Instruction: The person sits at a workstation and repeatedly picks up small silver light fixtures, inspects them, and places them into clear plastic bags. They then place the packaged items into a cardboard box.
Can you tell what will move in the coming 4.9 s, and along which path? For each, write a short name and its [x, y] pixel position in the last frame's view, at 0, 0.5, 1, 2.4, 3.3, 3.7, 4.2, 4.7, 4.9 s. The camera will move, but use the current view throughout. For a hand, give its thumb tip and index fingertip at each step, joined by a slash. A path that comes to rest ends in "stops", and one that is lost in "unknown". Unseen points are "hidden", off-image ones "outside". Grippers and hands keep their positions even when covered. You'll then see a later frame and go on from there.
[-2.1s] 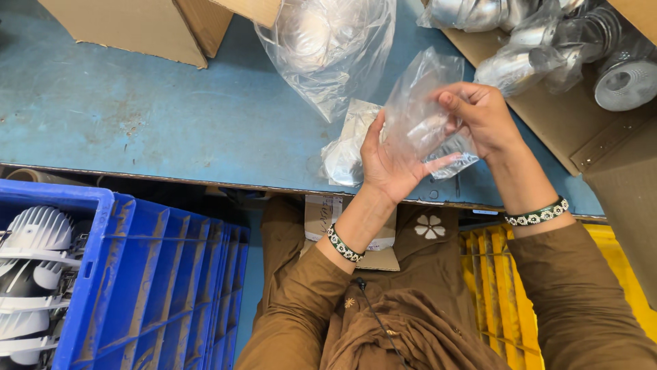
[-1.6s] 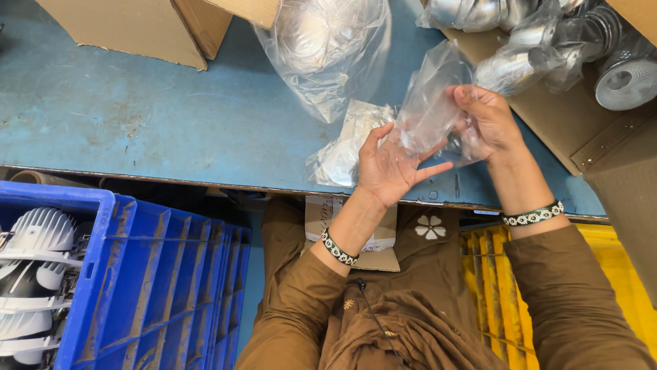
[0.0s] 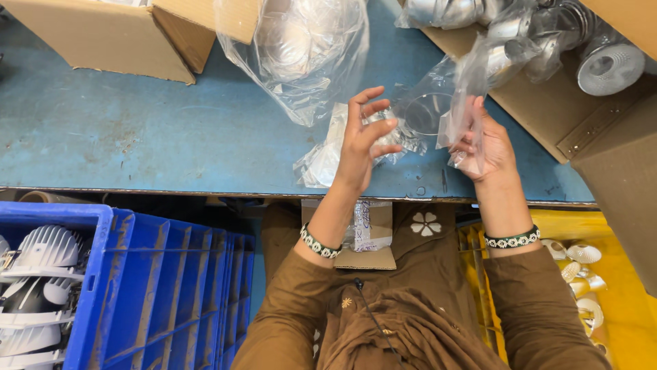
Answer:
clear plastic bag: [464, 111] [452, 130] [428, 116] [427, 149] [423, 145] [438, 151] [425, 147] [424, 153] [431, 159]
clear round lens: [378, 125] [364, 152] [295, 169] [231, 137] [234, 143] stops
clear round lens: hidden hidden hidden hidden [407, 126] [402, 130] [405, 133] [392, 133] [393, 129]
left hand: [386, 125]/[379, 93] [390, 180]/[396, 127] [295, 182]/[304, 139] [256, 132]/[238, 113] [392, 148]/[387, 131] [377, 130]/[377, 123] [325, 111]/[329, 102] [379, 137]/[380, 129] [374, 135]/[377, 134]
right hand: [482, 101]/[473, 104] [463, 106]/[446, 116] [445, 105]/[437, 109] [449, 125]/[432, 125] [426, 131]/[423, 126] [436, 130]/[427, 131] [437, 130]/[430, 127] [427, 136]/[421, 134] [435, 129]/[428, 128]

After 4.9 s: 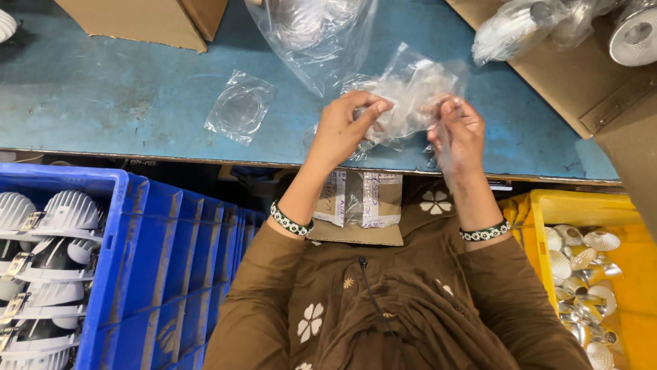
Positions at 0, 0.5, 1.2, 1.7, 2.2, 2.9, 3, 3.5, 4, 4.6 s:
clear plastic bag: [443, 134] [422, 116] [454, 138] [450, 137] [473, 118] [488, 103] [487, 98] [479, 111] [499, 105] [499, 127]
clear plastic bag: [409, 95] [388, 101] [425, 94] [436, 89] [433, 99] [440, 100] [436, 97] [445, 99] [454, 97] [464, 133]
clear round lens: [404, 101] [391, 100] [431, 92] [441, 90] [440, 96] [440, 100] [437, 97] [433, 102] [426, 104] [231, 107]
left hand: [384, 105]/[388, 105] [368, 105]/[384, 110] [363, 116]/[363, 105] [397, 116]/[385, 94] [416, 115]/[427, 112] [413, 116]/[415, 109] [411, 115]/[412, 109] [416, 118]/[421, 113] [398, 116]/[402, 110] [216, 102]/[212, 96]
right hand: [449, 101]/[442, 101] [396, 133]/[394, 111] [463, 88]/[454, 84] [469, 75]/[473, 77] [472, 62]/[469, 68] [477, 45]/[476, 51] [486, 43]/[469, 42] [490, 56]/[462, 64] [492, 55]/[475, 70] [495, 92]/[482, 117]

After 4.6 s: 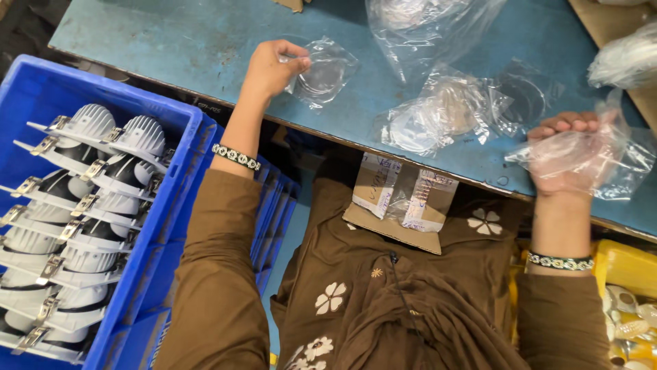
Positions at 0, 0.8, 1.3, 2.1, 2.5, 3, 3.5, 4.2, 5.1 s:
clear plastic bag: [608, 159] [464, 198] [412, 219] [396, 191] hidden hidden hidden hidden hidden
clear plastic bag: [560, 156] [454, 205] [411, 220] [397, 194] hidden hidden hidden hidden hidden
clear round lens: [316, 70] [334, 81] stops
small taped cardboard box: [400, 200] [400, 200] [400, 200] [433, 208] [430, 206] [426, 204] [428, 202] [432, 207] [422, 209]
left hand: [307, 62]/[305, 55] [445, 197]/[457, 192] [400, 193]/[426, 196] [386, 168]/[395, 172] [405, 164]/[407, 170] [422, 186]/[424, 178] [426, 187]/[436, 180] [443, 227]/[448, 219] [418, 228]/[416, 228]
right hand: [616, 119]/[591, 143] [492, 175]/[490, 168] [420, 218]/[421, 209] [435, 209]/[435, 195] [419, 209]/[425, 185] [433, 197]/[416, 186] [415, 198]/[420, 194] [464, 229]/[462, 220] [443, 233]/[442, 214]

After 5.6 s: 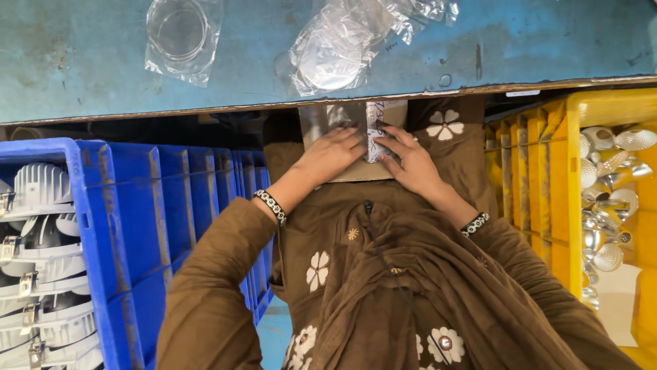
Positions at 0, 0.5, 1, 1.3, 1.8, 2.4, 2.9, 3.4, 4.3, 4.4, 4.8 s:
clear plastic bag: [433, 8] [433, 8] [433, 8] [433, 8] outside outside [364, 105] [369, 120] [387, 152] [384, 152] [390, 146]
clear round lens: hidden hidden outside outside outside outside [355, 111] [358, 125] [382, 158] [380, 158] [387, 156]
left hand: [353, 153]/[362, 145] [353, 144]/[354, 124] [341, 142]/[348, 127] [342, 147]/[349, 137] [340, 152]/[347, 144] [359, 145]/[364, 128] [345, 119]/[335, 89] [339, 132]/[336, 105] [369, 147]/[378, 133] [371, 148]/[379, 130] [375, 145]/[379, 130]
right hand: [381, 159]/[376, 139] [375, 169]/[371, 145] [373, 156]/[369, 139] [425, 39]/[432, 22] outside outside [403, 90]/[397, 93] [416, 100]/[401, 104] [391, 128]/[392, 134] [391, 126]/[388, 131] [407, 98]/[402, 113]

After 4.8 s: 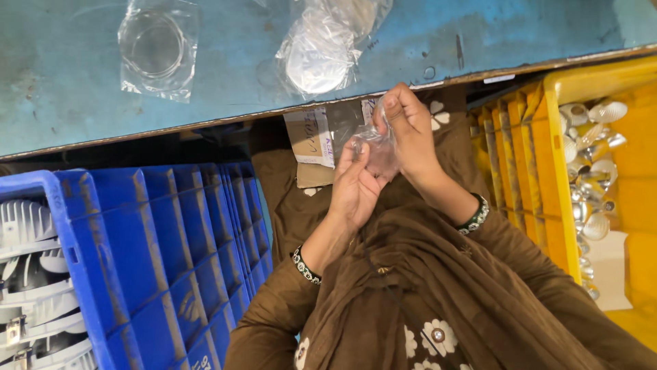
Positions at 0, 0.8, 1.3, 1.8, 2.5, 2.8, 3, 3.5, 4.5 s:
clear plastic bag: [377, 146] [418, 127] [421, 148] [438, 128] [453, 128] [421, 157] [413, 166] [394, 187] [385, 179]
clear round lens: [376, 156] [388, 139] [389, 162] [384, 172] [318, 154] [84, 11] [109, 7] [174, 15] [174, 15]
left hand: [363, 146]/[364, 131] [360, 155]/[363, 138] [378, 160]/[383, 138] [381, 162]/[374, 134] [296, 165]/[304, 139] [96, 12]/outside [101, 11]/outside [309, 46]/outside [417, 31]/outside
right hand: [390, 98]/[386, 113] [470, 68]/[447, 88] [464, 91]/[451, 107] [485, 73]/[462, 84] [483, 77]/[465, 104] [450, 99]/[429, 120] [427, 113]/[412, 131] [382, 152]/[390, 154] [369, 160]/[369, 149]

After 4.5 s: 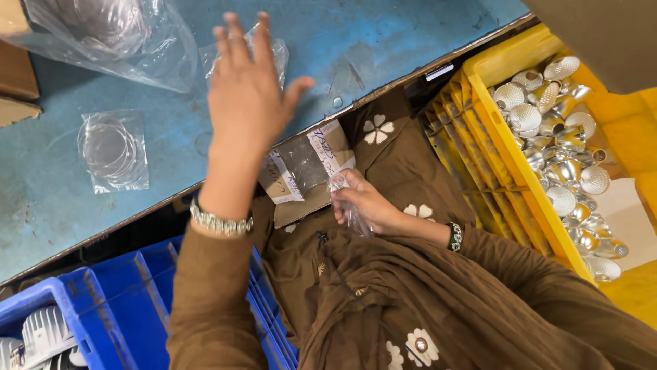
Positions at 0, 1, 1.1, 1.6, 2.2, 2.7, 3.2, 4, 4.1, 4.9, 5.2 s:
clear lens in plastic bag: [257, 60] [265, 50] [260, 44] [200, 42] [227, 68] [233, 58] [235, 58] [253, 58] [251, 64] [240, 82] [262, 64]
left hand: [315, 85]/[260, 16] [279, 76]/[246, 24] [275, 72]/[244, 22] [169, 32]/[181, 10] [201, 77]/[206, 48] [222, 75]/[206, 72] [226, 74]/[214, 69] [248, 84]/[229, 58] [253, 88]/[231, 59] [249, 89]/[229, 54] [252, 92]/[239, 60]
right hand: [335, 195]/[333, 185] [333, 198]/[330, 190] [334, 198]/[330, 190] [324, 158]/[304, 149] [252, 84]/[251, 56] [246, 80]/[248, 27] [268, 54]/[259, 27] [261, 15]/[276, 19] [257, 7]/[274, 17] [238, 21]/[234, 30] outside/[269, 8]

